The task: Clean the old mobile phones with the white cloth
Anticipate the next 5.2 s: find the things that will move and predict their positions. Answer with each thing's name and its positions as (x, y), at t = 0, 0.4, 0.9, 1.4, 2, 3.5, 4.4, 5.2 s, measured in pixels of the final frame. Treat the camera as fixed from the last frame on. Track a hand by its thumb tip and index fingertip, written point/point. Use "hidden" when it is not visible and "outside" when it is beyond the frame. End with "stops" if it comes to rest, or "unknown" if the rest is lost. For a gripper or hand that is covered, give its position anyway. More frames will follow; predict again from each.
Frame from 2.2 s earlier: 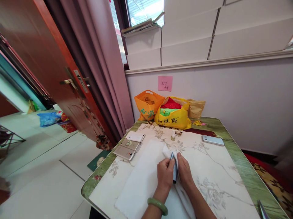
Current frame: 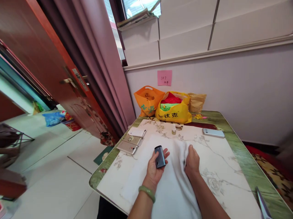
small dark mobile phone: (160, 156) hidden hidden hidden (161, 162) (162, 163) (161, 164) (162, 170)
white cloth: (164, 179) (158, 186) (157, 189) (157, 188) (169, 187) (165, 189) (160, 187) (159, 184)
left hand: (159, 151)/(161, 149) (149, 152)/(161, 155) (148, 152)/(161, 155) (149, 152)/(161, 152) (159, 157)/(161, 151) (159, 156)/(162, 153) (163, 166)/(162, 164) (157, 176)/(161, 174)
right hand: (191, 145)/(186, 147) (159, 179)/(156, 163) (158, 190)/(156, 165) (157, 185)/(155, 163) (191, 150)/(190, 149) (178, 153)/(177, 151) (166, 165)/(166, 167) (176, 175)/(167, 158)

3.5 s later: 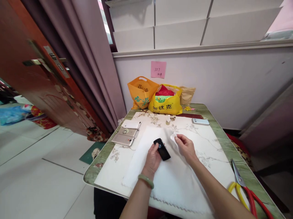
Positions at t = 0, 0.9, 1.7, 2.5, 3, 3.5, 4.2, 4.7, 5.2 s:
small dark mobile phone: (162, 150) (163, 149) (162, 156) (164, 157) (164, 154) (169, 143) (163, 146) (166, 146) (170, 139)
white cloth: (166, 172) (161, 170) (160, 168) (166, 171) (166, 170) (169, 168) (166, 163) (166, 162) (173, 164)
left hand: (159, 143)/(161, 141) (164, 151)/(163, 150) (159, 161)/(162, 159) (161, 161)/(163, 159) (160, 162)/(161, 161) (166, 149)/(167, 148) (163, 147)/(165, 145) (164, 148)/(166, 146) (169, 143)/(170, 143)
right hand: (176, 139)/(174, 138) (166, 151)/(165, 153) (174, 159)/(166, 145) (175, 160)/(166, 146) (176, 147)/(172, 147) (188, 133)/(190, 139) (168, 147)/(164, 137) (177, 143)/(176, 132) (185, 133)/(187, 139)

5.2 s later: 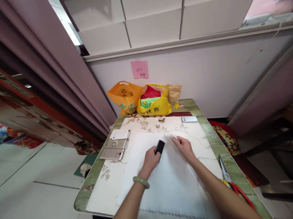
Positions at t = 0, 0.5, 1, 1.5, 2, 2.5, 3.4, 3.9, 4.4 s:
small dark mobile phone: (159, 148) (164, 157) (165, 158) (144, 145) (158, 153) (154, 160) (155, 157) (160, 156) (156, 159)
white cloth: (164, 175) (164, 174) (165, 178) (160, 172) (159, 175) (156, 180) (159, 179) stops
left hand: (159, 153)/(160, 153) (165, 149)/(166, 155) (166, 150)/(167, 156) (145, 141)/(145, 141) (159, 151)/(157, 152) (154, 151)/(155, 151) (154, 151)/(155, 148) (157, 151)/(156, 149) (148, 148)/(157, 149)
right hand: (174, 139)/(176, 145) (170, 145)/(167, 139) (168, 145)/(166, 149) (179, 129)/(175, 131) (168, 142)/(168, 142) (157, 154)/(153, 153) (158, 149)/(156, 150) (165, 144)/(164, 145) (160, 156)/(159, 156)

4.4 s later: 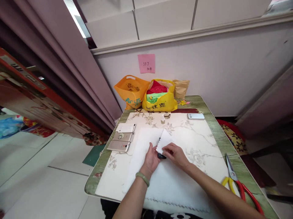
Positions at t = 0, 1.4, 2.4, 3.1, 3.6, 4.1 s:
small dark mobile phone: (161, 153) (161, 149) (162, 148) (160, 147) (160, 148) (163, 148)
left hand: (153, 142)/(162, 144) (154, 142)/(160, 142) (159, 147)/(162, 143) (160, 144)/(160, 140) (164, 149)/(164, 146) (163, 151)/(166, 147)
right hand: (165, 151)/(163, 151) (161, 143)/(160, 143) (165, 139)/(165, 140) (167, 137)/(167, 138) (166, 142)/(165, 141) (166, 141)/(163, 143)

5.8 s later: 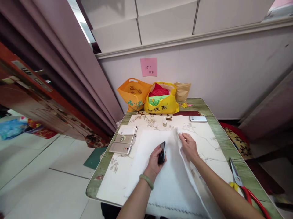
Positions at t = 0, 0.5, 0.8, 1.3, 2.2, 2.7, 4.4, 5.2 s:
left hand: (162, 148)/(163, 146) (159, 147)/(161, 147) (161, 148)/(162, 151) (155, 147)/(153, 147) (163, 146)/(162, 144) (164, 150)/(162, 149) unknown
right hand: (180, 135)/(178, 137) (168, 153)/(165, 149) (163, 149)/(161, 148) (178, 141)/(176, 143) (170, 141)/(172, 147) (184, 128)/(182, 136) (162, 165)/(159, 152) (162, 163)/(163, 147)

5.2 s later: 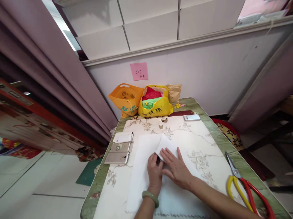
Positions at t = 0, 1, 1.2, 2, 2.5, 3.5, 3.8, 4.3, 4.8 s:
small dark mobile phone: (158, 159) (161, 153) (161, 153) (160, 154) (158, 156) (160, 154) (160, 154) (161, 153) (159, 161)
left hand: (163, 160)/(161, 156) (164, 161)/(155, 150) (162, 161)/(157, 153) (162, 160)/(157, 153) (162, 160)/(158, 154) (163, 160)/(158, 154) (163, 160)/(157, 153) (161, 160)/(157, 154) (162, 161)/(162, 157)
right hand: (163, 168)/(162, 150) (174, 149)/(169, 143) (163, 168)/(156, 157) (164, 158)/(163, 144) (163, 161)/(161, 147) (163, 159)/(162, 145) (166, 164)/(165, 148) (177, 145)/(176, 147) (169, 159)/(163, 151)

